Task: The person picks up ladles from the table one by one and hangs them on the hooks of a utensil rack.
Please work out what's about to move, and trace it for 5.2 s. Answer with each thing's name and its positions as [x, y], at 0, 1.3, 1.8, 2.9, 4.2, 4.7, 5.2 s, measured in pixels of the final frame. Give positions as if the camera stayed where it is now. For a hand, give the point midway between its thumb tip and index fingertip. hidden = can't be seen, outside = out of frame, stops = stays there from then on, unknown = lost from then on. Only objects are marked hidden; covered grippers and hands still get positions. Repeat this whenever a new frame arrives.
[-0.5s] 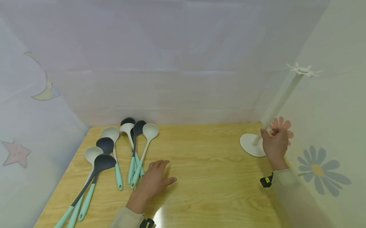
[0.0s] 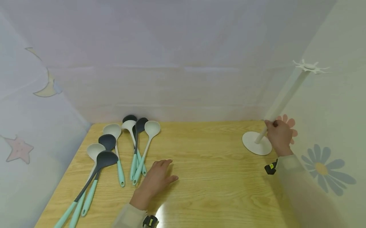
white utensil rack: [278, 109] [262, 111] [236, 114] [201, 126] [197, 126] stops
left hand: [178, 169] [184, 166] [191, 162] [193, 165] [186, 165] [151, 155] [147, 155]
right hand: [272, 124] [254, 126] [230, 129] [198, 143] [196, 138] stops

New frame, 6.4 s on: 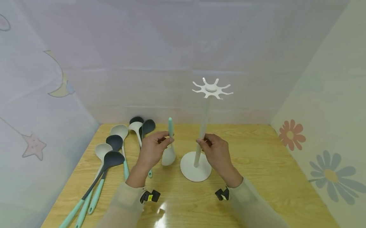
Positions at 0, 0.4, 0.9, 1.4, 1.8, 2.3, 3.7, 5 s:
white ladle with mint handle: [171, 139] [179, 134] [192, 135] [194, 135] [196, 135] [199, 135] [196, 129] [199, 131]
dark ladle with mint handle: [144, 136] [144, 136] [144, 136] [144, 136] [144, 136] [144, 136] [144, 136] [142, 150]
left hand: [176, 137] [187, 129] [202, 132] [203, 131] [204, 130] [206, 130] [204, 123] [144, 156]
right hand: [202, 141] [202, 141] [202, 141] [202, 141] [202, 141] [206, 128] stops

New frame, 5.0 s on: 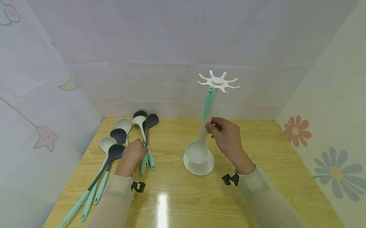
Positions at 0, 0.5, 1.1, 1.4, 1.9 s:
dark ladle with mint handle: [146, 144] [146, 144] [149, 142] [153, 136] [161, 131]
left hand: [148, 150] [147, 150] [157, 143] [160, 137] [165, 128]
right hand: [210, 123] [210, 123] [211, 124] [210, 124] [225, 109]

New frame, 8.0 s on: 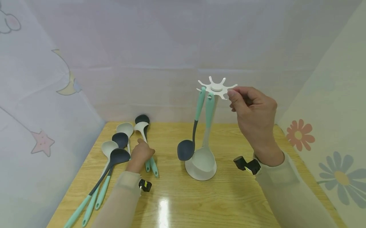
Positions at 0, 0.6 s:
left hand: [148, 145] [157, 138]

